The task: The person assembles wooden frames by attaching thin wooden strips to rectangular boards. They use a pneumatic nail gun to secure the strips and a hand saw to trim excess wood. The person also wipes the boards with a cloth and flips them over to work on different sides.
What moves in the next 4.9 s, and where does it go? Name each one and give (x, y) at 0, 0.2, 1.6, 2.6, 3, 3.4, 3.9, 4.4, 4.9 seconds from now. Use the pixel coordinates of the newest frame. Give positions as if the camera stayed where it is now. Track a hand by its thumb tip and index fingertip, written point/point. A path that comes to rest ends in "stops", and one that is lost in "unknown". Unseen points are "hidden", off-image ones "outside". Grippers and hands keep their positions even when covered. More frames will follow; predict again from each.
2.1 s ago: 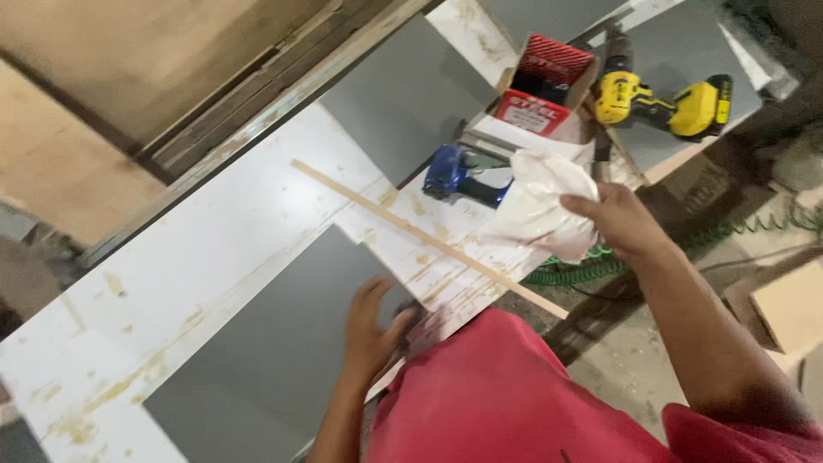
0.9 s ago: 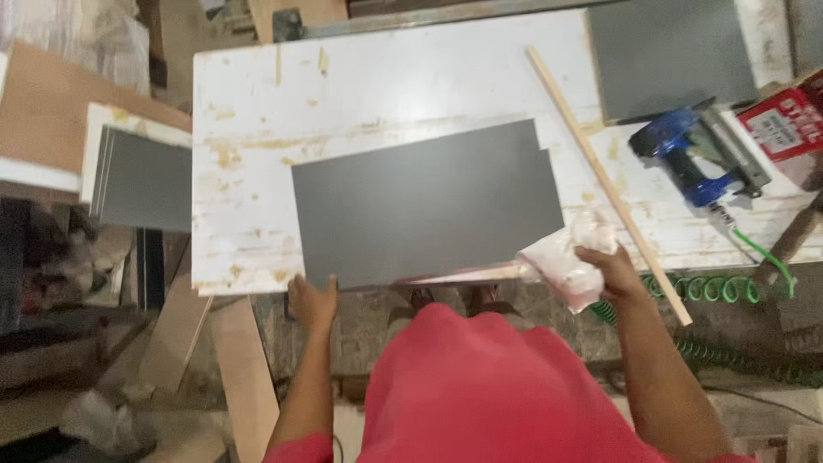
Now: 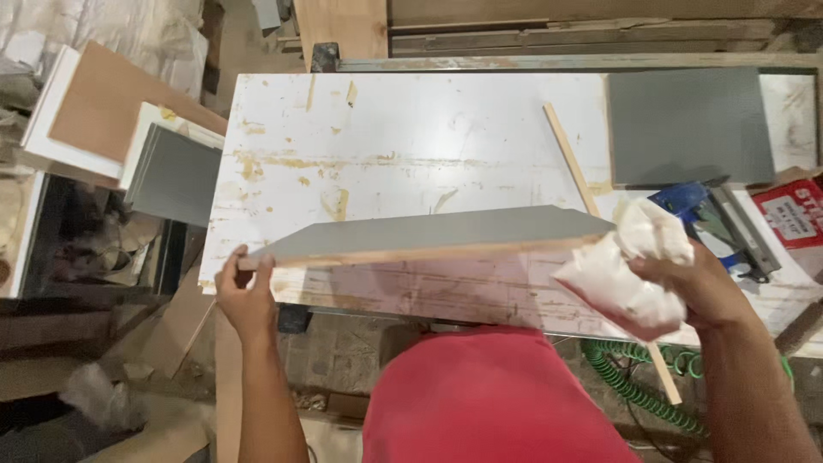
gray laminated plywood board with notched corner: (431, 235) (429, 220) (331, 201) (325, 198) (328, 194) (342, 193) (368, 197) (389, 203) (400, 198)
white plastic glue bag: (628, 270) (649, 247) (243, 181) (289, 177) (345, 175) (406, 175) (491, 163) (588, 162) (618, 161)
left hand: (266, 262)/(250, 253) (262, 224)/(250, 221) (265, 206)/(272, 190) (272, 211)/(264, 190) (263, 206)/(263, 192) (262, 205)/(265, 195) (275, 212)/(266, 196) (274, 228)/(266, 204) (262, 225)/(263, 198)
right hand: (633, 275)/(631, 246) (651, 254)/(660, 225) (251, 175)/(244, 176) (302, 174)/(296, 173) (357, 173)/(348, 172) (416, 177)/(417, 171) (497, 172)/(499, 164) (587, 188)/(605, 163) (608, 185)/(628, 162)

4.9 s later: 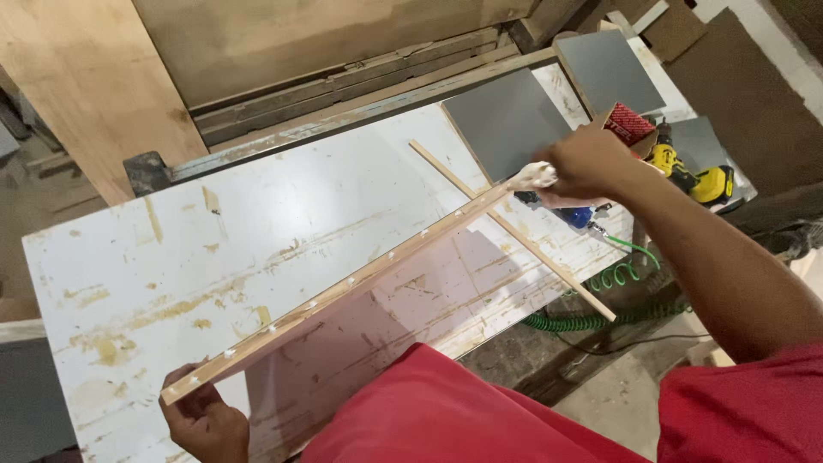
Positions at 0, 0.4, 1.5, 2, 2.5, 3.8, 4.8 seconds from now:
gray laminated plywood board with notched corner: (354, 286) (351, 292) hidden hidden (320, 290) (429, 268) (400, 264)
white plastic glue bag: (538, 176) (554, 176) (642, 194) (688, 208) (647, 214) hidden (649, 221)
thin wooden strip: (512, 231) (512, 231) (512, 231) (512, 231) (512, 231) (318, 326) (300, 315)
right hand: (543, 197)/(541, 174) (553, 189)/(551, 165) (619, 196)/(631, 187) (702, 209)/(708, 222) (630, 240)/(649, 242) (370, 317)/(361, 314) (355, 299)/(356, 300)

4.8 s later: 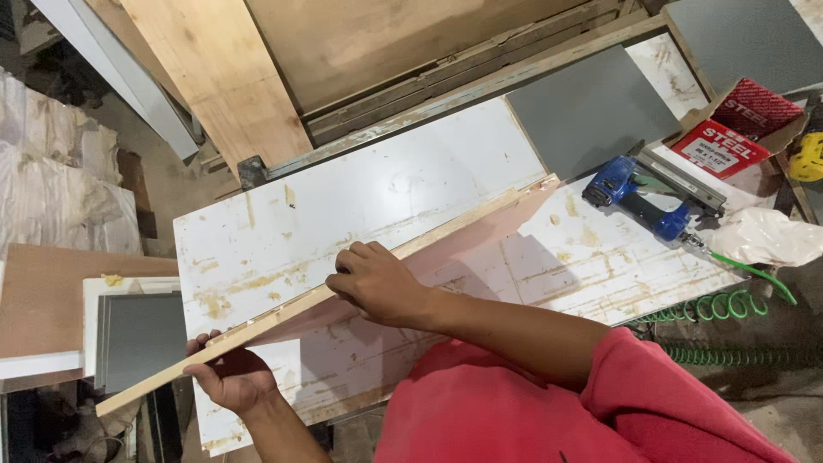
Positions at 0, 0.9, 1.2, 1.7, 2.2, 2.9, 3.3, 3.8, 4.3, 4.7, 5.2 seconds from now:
gray laminated plywood board with notched corner: (418, 264) (391, 279) (393, 272) (406, 269) (405, 273) (438, 264) (438, 267) (463, 253) (449, 256) (443, 257) (440, 257)
thin wooden strip: (309, 301) (314, 293) (318, 286) (335, 283) (343, 278) (410, 260) (412, 256) (433, 253) (408, 257) (413, 250) (411, 250)
left hand: (189, 374)/(195, 351) (188, 368)/(196, 344) (186, 363)/(194, 339) (224, 354)/(217, 356) (487, 221)/(485, 203) (492, 226)/(493, 212) (495, 226)/(496, 211) (508, 221)/(503, 214) (501, 222)/(499, 210) (495, 221)/(497, 208) (492, 223)/(495, 210)
right hand: (346, 293)/(344, 294) (510, 223)/(507, 200) (510, 208)/(508, 192) (512, 207)/(514, 197) (511, 212)/(515, 202) (525, 244)/(521, 213) (534, 234)/(532, 205) (544, 204)/(540, 208) (538, 204)/(533, 203) (536, 227)/(529, 207) (536, 226)/(527, 209)

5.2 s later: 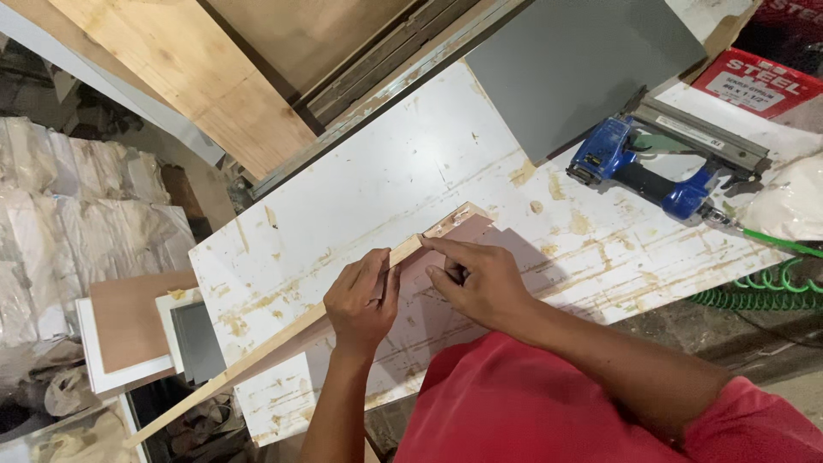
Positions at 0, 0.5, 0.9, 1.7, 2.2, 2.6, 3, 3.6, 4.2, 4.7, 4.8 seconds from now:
thin wooden strip: (276, 340) (276, 340) (272, 343) (260, 350) (260, 353) (260, 353) (266, 350) (263, 351) (256, 354) (240, 361) (237, 361)
blue pneumatic nail gun: (658, 162) (658, 162) (658, 162) (658, 162) (658, 162) (658, 162) (658, 162) (658, 162) (658, 162) (649, 163) (643, 156)
right hand: (435, 272)/(423, 253) (433, 275)/(421, 253) (434, 287)/(425, 253) (431, 291)/(420, 255) (433, 293)/(421, 259) (430, 279)/(421, 256) (429, 274)/(423, 257) (430, 277)/(420, 259) (423, 261)/(418, 259) (623, 197)/(644, 168) (622, 197)/(644, 165)

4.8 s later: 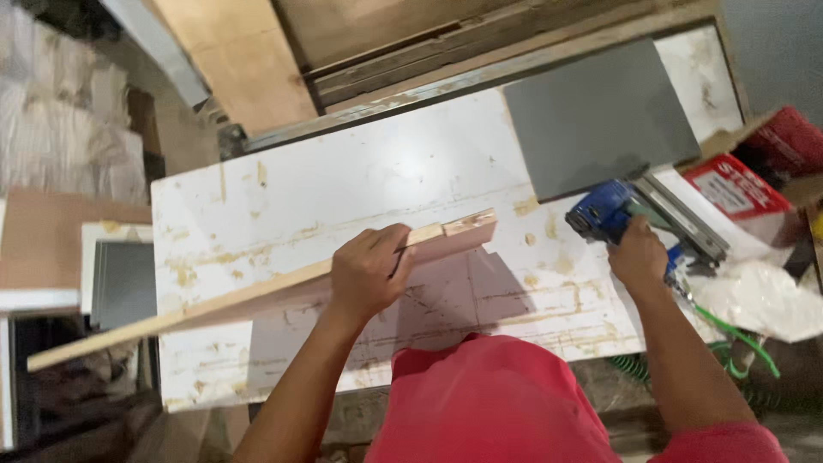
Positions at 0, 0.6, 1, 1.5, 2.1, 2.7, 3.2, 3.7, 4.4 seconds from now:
gray laminated plywood board with notched corner: (328, 286) (309, 294) (301, 299) (299, 298) (299, 297) (298, 296) (302, 300) (307, 301) (292, 302)
thin wooden strip: (238, 297) (217, 307) (207, 314) (210, 312) (212, 312) (212, 310) (210, 311) (212, 310) (200, 317)
blue pneumatic nail gun: (637, 221) (590, 192) (509, 199) (504, 206) (505, 204) (502, 204) (502, 205) (506, 196) (484, 207)
left hand: (417, 250)/(409, 244) (405, 254)/(403, 252) (409, 261)/(406, 251) (409, 262)/(405, 250) (411, 260)/(405, 251) (411, 261)/(406, 247) (350, 277)/(342, 272) (337, 278)/(331, 279) (336, 284)/(329, 286)
right hand: (610, 251)/(635, 229) (576, 236)/(609, 256) (472, 237)/(519, 234) (484, 240)/(529, 230) (478, 238)/(530, 232) (482, 240)/(528, 234) (483, 239)/(528, 230) (492, 230)/(537, 222) (463, 245)/(508, 235)

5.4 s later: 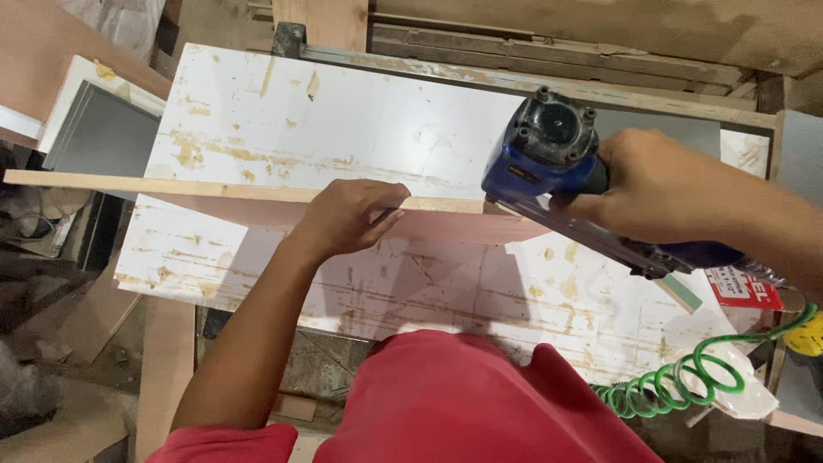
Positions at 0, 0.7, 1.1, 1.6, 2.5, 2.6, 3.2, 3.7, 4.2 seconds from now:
gray laminated plywood board with notched corner: (347, 219) (344, 220) (337, 224) (323, 223) (320, 220) (321, 219) (366, 222) (346, 212) (341, 209)
thin wooden strip: (252, 192) (248, 192) (246, 193) (242, 191) (237, 191) (238, 190) (260, 172) (259, 158) (271, 151)
blue pneumatic nail gun: (592, 186) (585, 188) (533, 184) (508, 179) (506, 174) (505, 173) (577, 207) (584, 400) outside
left hand: (397, 215)/(397, 214) (398, 217)/(399, 214) (397, 222)/(397, 206) (397, 219)/(395, 208) (398, 218)/(383, 214) (397, 219)/(387, 214) (389, 204)/(393, 160) (302, 180)/(295, 171) (286, 169)/(286, 160)
right hand: (561, 215)/(605, 221) (552, 218)/(603, 218) (509, 216)/(554, 214) (486, 210)/(528, 212) (487, 204)/(525, 202) (489, 204)/(530, 199) (552, 225)/(561, 240) (562, 406)/(562, 396) outside

